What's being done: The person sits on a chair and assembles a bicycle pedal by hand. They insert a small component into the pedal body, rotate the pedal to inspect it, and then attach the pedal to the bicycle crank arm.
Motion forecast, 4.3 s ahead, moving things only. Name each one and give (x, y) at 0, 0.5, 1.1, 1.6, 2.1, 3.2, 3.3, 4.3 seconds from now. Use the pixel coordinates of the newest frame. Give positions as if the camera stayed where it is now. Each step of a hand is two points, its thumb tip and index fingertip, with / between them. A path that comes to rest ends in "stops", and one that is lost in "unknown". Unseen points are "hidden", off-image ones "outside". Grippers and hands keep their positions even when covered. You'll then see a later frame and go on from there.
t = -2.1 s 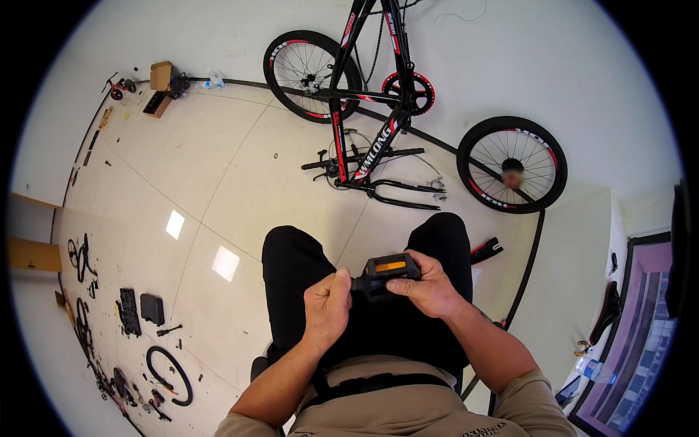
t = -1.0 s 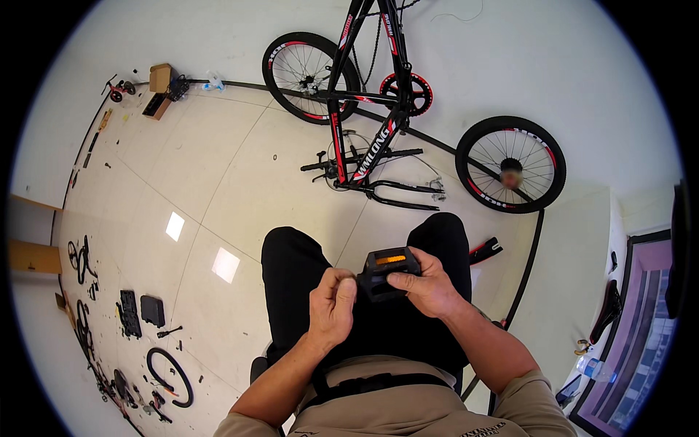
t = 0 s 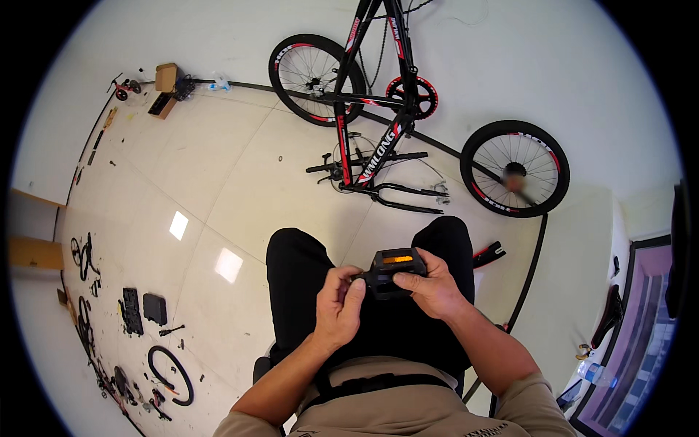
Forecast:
left hand: (359, 280)/(360, 277) (355, 276)/(355, 297) (356, 278)/(357, 279) (361, 286)/(357, 282) (350, 276)/(352, 299) (362, 281)/(359, 279) (362, 282)/(358, 280) (355, 283)/(353, 286)

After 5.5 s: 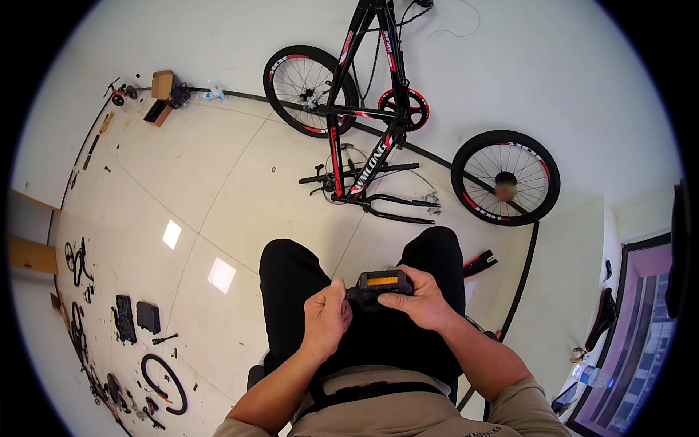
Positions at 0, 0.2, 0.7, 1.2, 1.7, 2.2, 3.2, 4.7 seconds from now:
left hand: (338, 281)/(339, 310) (337, 279)/(341, 309) (347, 290)/(348, 302) (341, 279)/(342, 312) (345, 289)/(349, 299) (348, 287)/(355, 291) (360, 295)/(353, 288) (355, 295)/(356, 296)
right hand: (381, 299)/(377, 282) (382, 300)/(381, 284) (384, 297)/(381, 283) (380, 303)/(378, 287) (380, 297)/(379, 282) (384, 295)/(386, 282) (392, 284)/(386, 267) (391, 293)/(383, 275)

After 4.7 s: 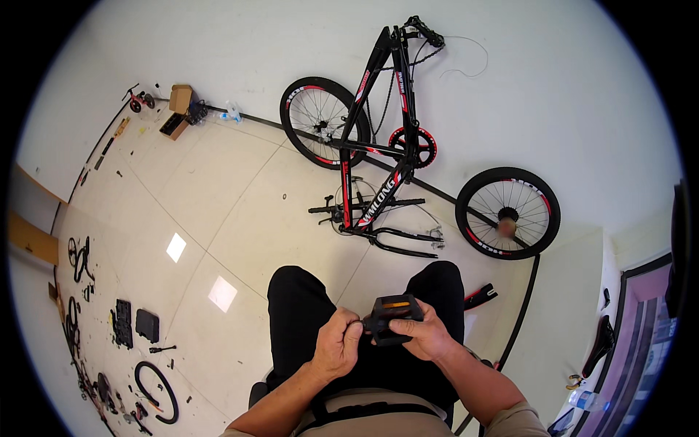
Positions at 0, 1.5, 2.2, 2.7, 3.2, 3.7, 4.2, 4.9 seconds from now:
black bicycle pedal with orange reflectors: (394, 319) (396, 321) (381, 322) (447, 271) (422, 284) stops
left hand: (359, 322)/(360, 323) (357, 318)/(366, 337) (344, 316)/(345, 323) (411, 259)/(411, 262) (386, 281)/(386, 276) (400, 271)/(400, 276) (396, 274)/(395, 282) (397, 275)/(397, 283)
right hand: (393, 321)/(386, 304) (400, 324)/(382, 309) (381, 324)/(370, 311) (449, 267)/(439, 253) (429, 279)/(417, 267) (432, 280)/(426, 262) (429, 285)/(421, 268) (426, 284)/(420, 268)

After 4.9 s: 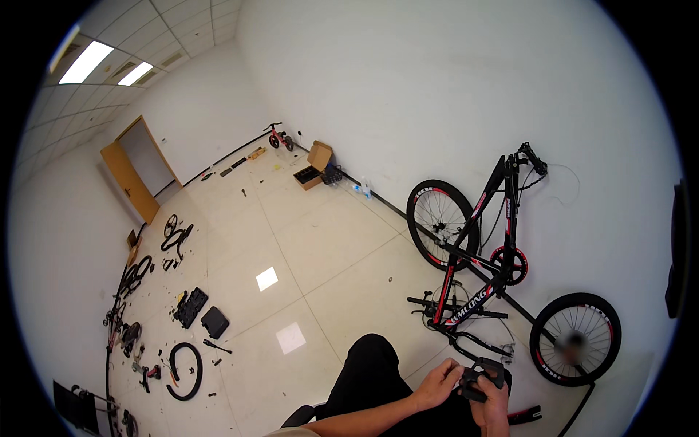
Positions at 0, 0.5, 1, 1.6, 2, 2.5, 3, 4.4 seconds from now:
black bicycle pedal with orange reflectors: (481, 379) (478, 380) (479, 380) (472, 380) (471, 382) (468, 384) (476, 382) (480, 380)
left hand: (461, 367)/(459, 373) (458, 363)/(455, 379) (457, 364)/(456, 378) (450, 362)/(452, 378) (450, 369)/(449, 380) (448, 362)/(448, 384) (453, 370)/(455, 376) (450, 371)/(451, 367)
right hand: (481, 378)/(481, 365) (474, 381)/(476, 369) (474, 381)/(476, 368) (467, 384)/(468, 373) (466, 384)/(468, 372) (462, 388)/(465, 374) (473, 382)/(476, 369) (486, 376)/(479, 365)

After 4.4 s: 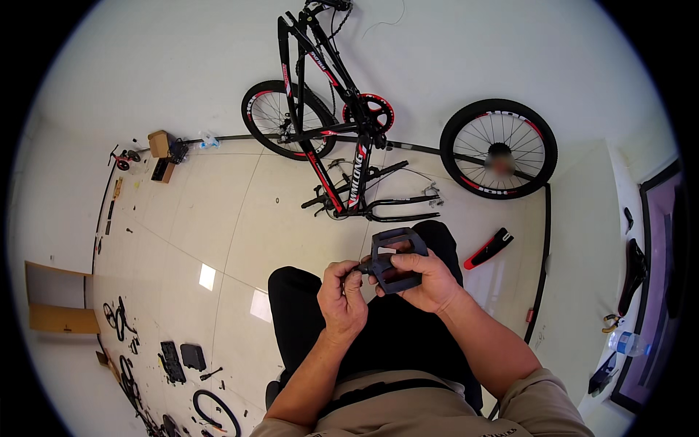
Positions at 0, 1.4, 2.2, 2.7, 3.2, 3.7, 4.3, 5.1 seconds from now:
black bicycle pedal with orange reflectors: (398, 260) (497, 203) (489, 202) (449, 211) (449, 220) (444, 227) (455, 218) (392, 105)
left hand: (355, 270)/(355, 265) (261, 260)/(267, 257) (145, 312)/(153, 298) (317, 252)/(319, 247) (338, 227)/(341, 226) (357, 176)/(354, 180) (361, 124)/(354, 113) (384, 114)/(389, 104)
right hand: (399, 255)/(384, 244) (505, 191)/(494, 181) (497, 194)/(487, 183) (455, 205)/(447, 196) (451, 215)/(447, 204) (447, 223)/(438, 213) (450, 218)/(449, 203) (384, 111)/(393, 92)

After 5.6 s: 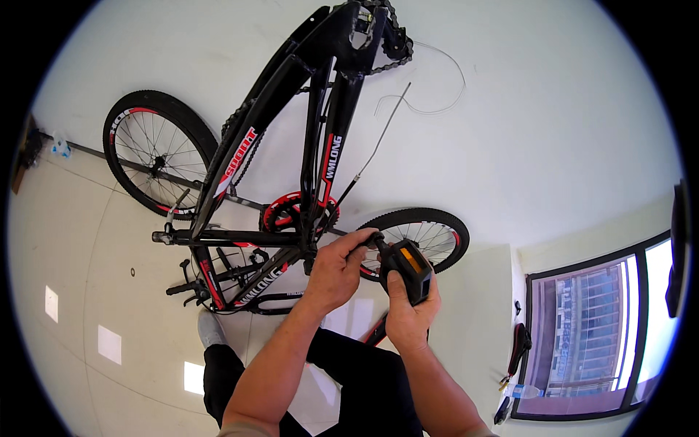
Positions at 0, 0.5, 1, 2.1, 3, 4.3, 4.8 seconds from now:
black bicycle pedal with orange reflectors: (405, 270) (401, 273) (405, 272) (396, 279) stops
left hand: (363, 250)/(372, 231) (365, 251)/(375, 232) (368, 251)/(378, 232) (374, 246)/(377, 233) (391, 321)/(384, 234) (358, 269)/(379, 234) (371, 272)/(382, 235)
right hand: (392, 274)/(407, 250) (390, 276)/(405, 247) (405, 268)/(409, 250) (423, 294)/(405, 268) (425, 297)/(396, 277) (428, 291)/(394, 289) (425, 295)/(399, 292)

